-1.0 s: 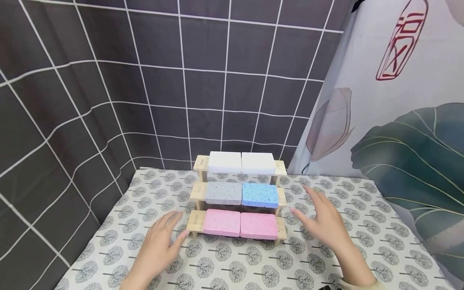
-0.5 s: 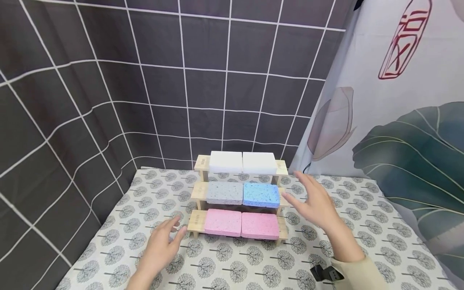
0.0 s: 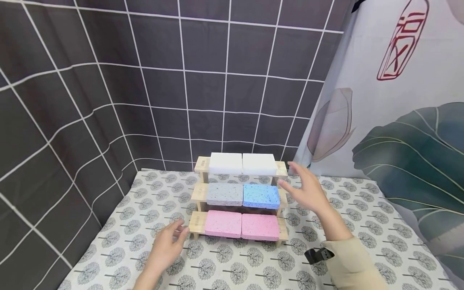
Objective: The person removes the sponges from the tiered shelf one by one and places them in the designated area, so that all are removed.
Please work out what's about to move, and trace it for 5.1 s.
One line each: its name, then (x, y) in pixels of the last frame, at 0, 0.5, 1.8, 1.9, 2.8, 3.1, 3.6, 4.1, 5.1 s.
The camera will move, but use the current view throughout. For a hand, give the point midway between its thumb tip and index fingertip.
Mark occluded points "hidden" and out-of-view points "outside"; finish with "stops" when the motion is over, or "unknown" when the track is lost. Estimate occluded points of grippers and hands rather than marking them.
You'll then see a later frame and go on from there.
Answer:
white sponge: (260, 164) (260, 164) (258, 163) (259, 163) (275, 163) (281, 164) (289, 164) (297, 165) (309, 169)
right hand: (288, 172) (282, 164) (266, 161) (267, 161) (282, 161) (288, 162) (297, 163) (304, 164) (317, 169)

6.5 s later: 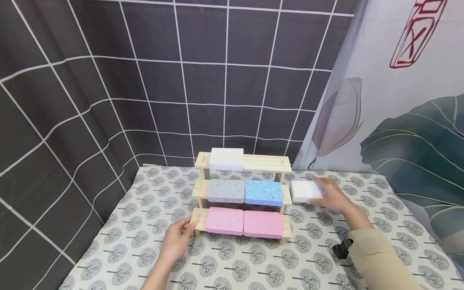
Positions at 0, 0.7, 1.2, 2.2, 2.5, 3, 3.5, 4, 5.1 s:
right hand: (314, 190) (313, 194) (316, 179) (305, 158) (301, 158) (291, 156) (273, 155) (260, 157) (244, 155)

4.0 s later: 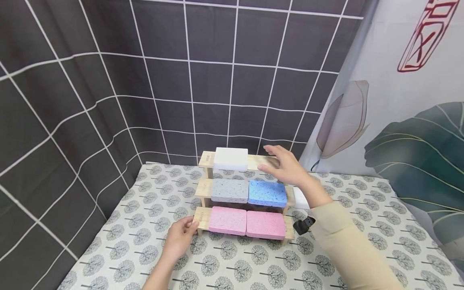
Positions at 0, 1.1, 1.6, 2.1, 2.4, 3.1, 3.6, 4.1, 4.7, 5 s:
white sponge: (231, 158) (231, 158) (231, 158) (235, 156) (242, 155) (260, 156) (270, 156) (280, 157) (287, 159) (290, 160)
right hand: (265, 157) (249, 156) (245, 156) (248, 156) (254, 155) (273, 155) (283, 154) (294, 154) (301, 157) (304, 158)

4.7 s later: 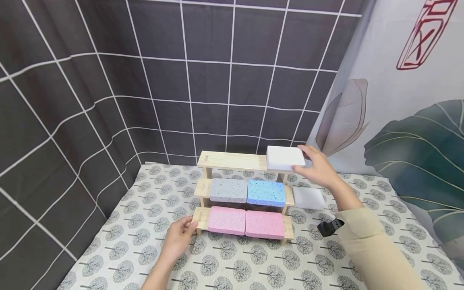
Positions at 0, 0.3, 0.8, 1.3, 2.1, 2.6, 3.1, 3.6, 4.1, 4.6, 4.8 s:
white sponge: (286, 158) (289, 159) (293, 159) (299, 161) (310, 163) (317, 165) (323, 171) (328, 175) (336, 181) (341, 190) (342, 192)
right hand: (300, 156) (303, 157) (308, 158) (314, 159) (325, 161) (333, 164) (338, 170) (343, 175) (349, 182) (355, 189) (357, 191)

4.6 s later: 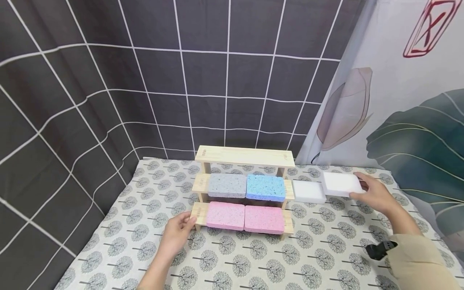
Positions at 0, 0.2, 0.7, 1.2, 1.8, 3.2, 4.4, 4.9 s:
white sponge: (342, 184) (344, 187) (346, 192) (344, 195) stops
right hand: (357, 184) (359, 186) (362, 192) (361, 194) (362, 191) (325, 178) (301, 184) (292, 184)

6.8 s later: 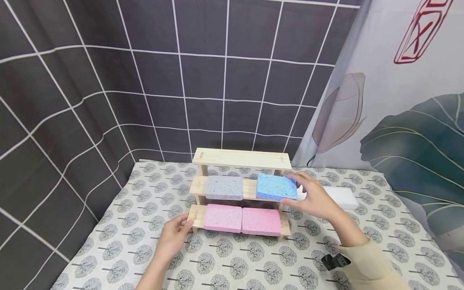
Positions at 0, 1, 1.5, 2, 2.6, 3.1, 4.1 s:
blue sponge: (276, 188) (301, 189) (312, 193) (316, 198) (314, 210) (311, 218) (311, 218)
right hand: (286, 188) (313, 191) (324, 195) (328, 200) (325, 212) (321, 218) (321, 202)

